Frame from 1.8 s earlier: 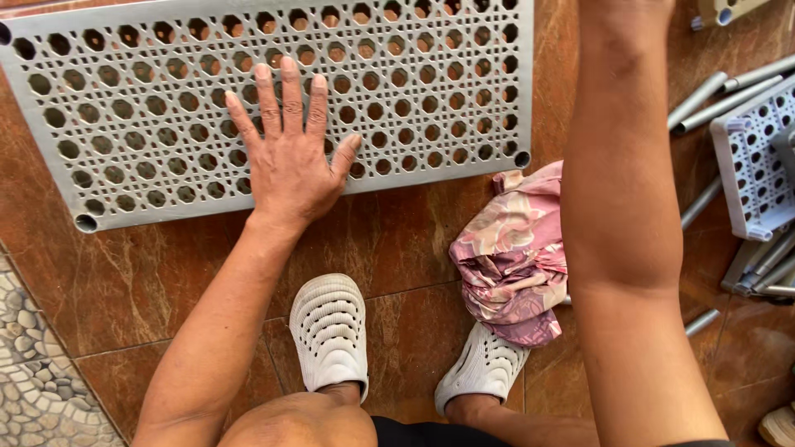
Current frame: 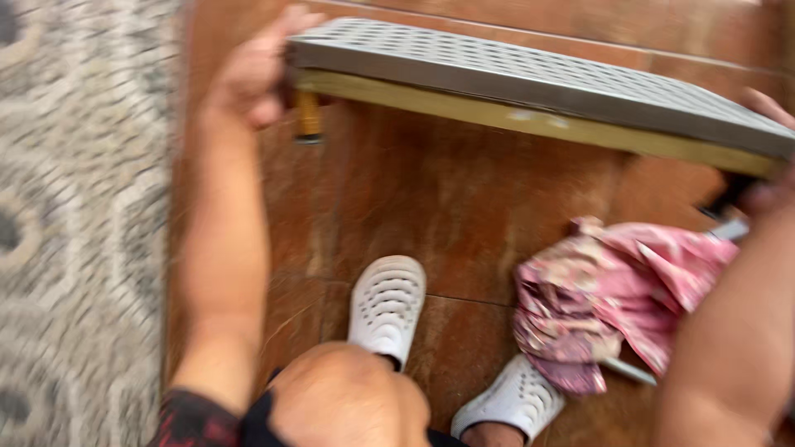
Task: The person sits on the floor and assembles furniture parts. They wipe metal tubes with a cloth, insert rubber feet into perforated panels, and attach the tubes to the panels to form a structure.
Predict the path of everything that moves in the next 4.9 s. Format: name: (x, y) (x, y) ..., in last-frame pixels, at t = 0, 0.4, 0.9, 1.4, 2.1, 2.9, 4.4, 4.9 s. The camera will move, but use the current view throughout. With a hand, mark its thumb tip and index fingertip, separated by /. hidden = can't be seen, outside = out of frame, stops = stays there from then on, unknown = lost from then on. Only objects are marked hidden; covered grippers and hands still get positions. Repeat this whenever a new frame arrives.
gray and yellow perforated shelf with feet: (540, 87) (492, 83) (506, 77) (507, 116) (394, 101) (435, 93) (507, 101) (507, 101)
gray metal tube: (772, 192) (772, 192) (772, 192) (772, 192) (772, 192) (772, 192) (772, 192) (779, 233)
left hand: (304, 11)/(333, 23) (320, 1)/outside (273, 71)/(287, 19) (288, 43)/(288, 47) (369, 64)/(370, 59) (247, 73)/(253, 67) (484, 200)/(540, 161) (609, 241)/(604, 215)
right hand: outside/(747, 100) outside/(708, 83) (697, 157)/(728, 110) (706, 149)/(687, 138) (674, 120)/(639, 112) (624, 144)/(620, 110) (690, 278)/(678, 295) (675, 245)/(662, 259)

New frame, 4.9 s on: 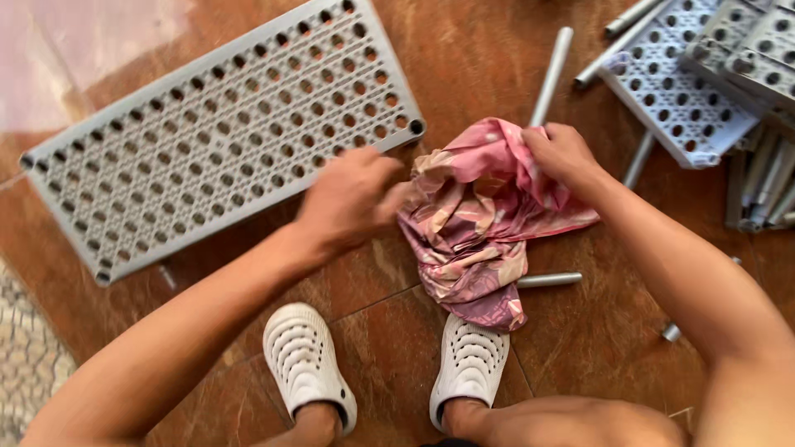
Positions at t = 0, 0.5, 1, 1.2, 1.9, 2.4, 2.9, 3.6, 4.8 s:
pink patterned cloth: (478, 217) (452, 268) (502, 199) (526, 209) (506, 233) (466, 254) (422, 237) (412, 264) (415, 269)
gray metal tube: (549, 82) (441, 109) (440, 142) (440, 155) (440, 202) (379, 177) (448, 220) (394, 201) (423, 298)
left hand: (403, 194)/(391, 170) (440, 174)/(436, 172) (446, 275)/(435, 268) (432, 273)/(430, 264) (394, 239)/(386, 231) (390, 206)/(387, 223) (434, 278)/(433, 271) (370, 183)/(374, 187) (408, 316)/(414, 303)
right hand: (526, 135)/(530, 152) (471, 266)/(467, 264) (452, 279)/(424, 230) (441, 239)/(437, 221) (548, 163)/(517, 171) (526, 169)/(475, 196) (410, 208)/(409, 201) (404, 264)/(403, 251) (411, 233)/(408, 260)

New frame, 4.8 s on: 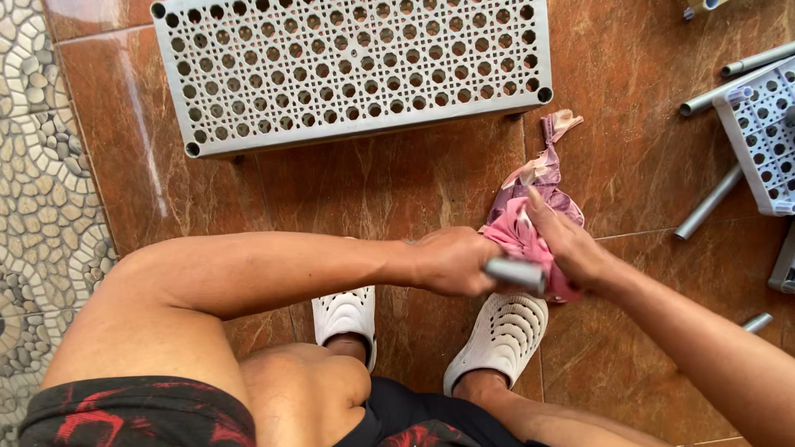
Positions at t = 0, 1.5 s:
pink patterned cloth: (528, 236) (518, 221)
gray metal tube: (513, 271) (495, 87)
left hand: (503, 280)/(509, 271) (523, 51)/(512, 61)
right hand: (535, 201)/(507, 231) (492, 187)/(483, 190)

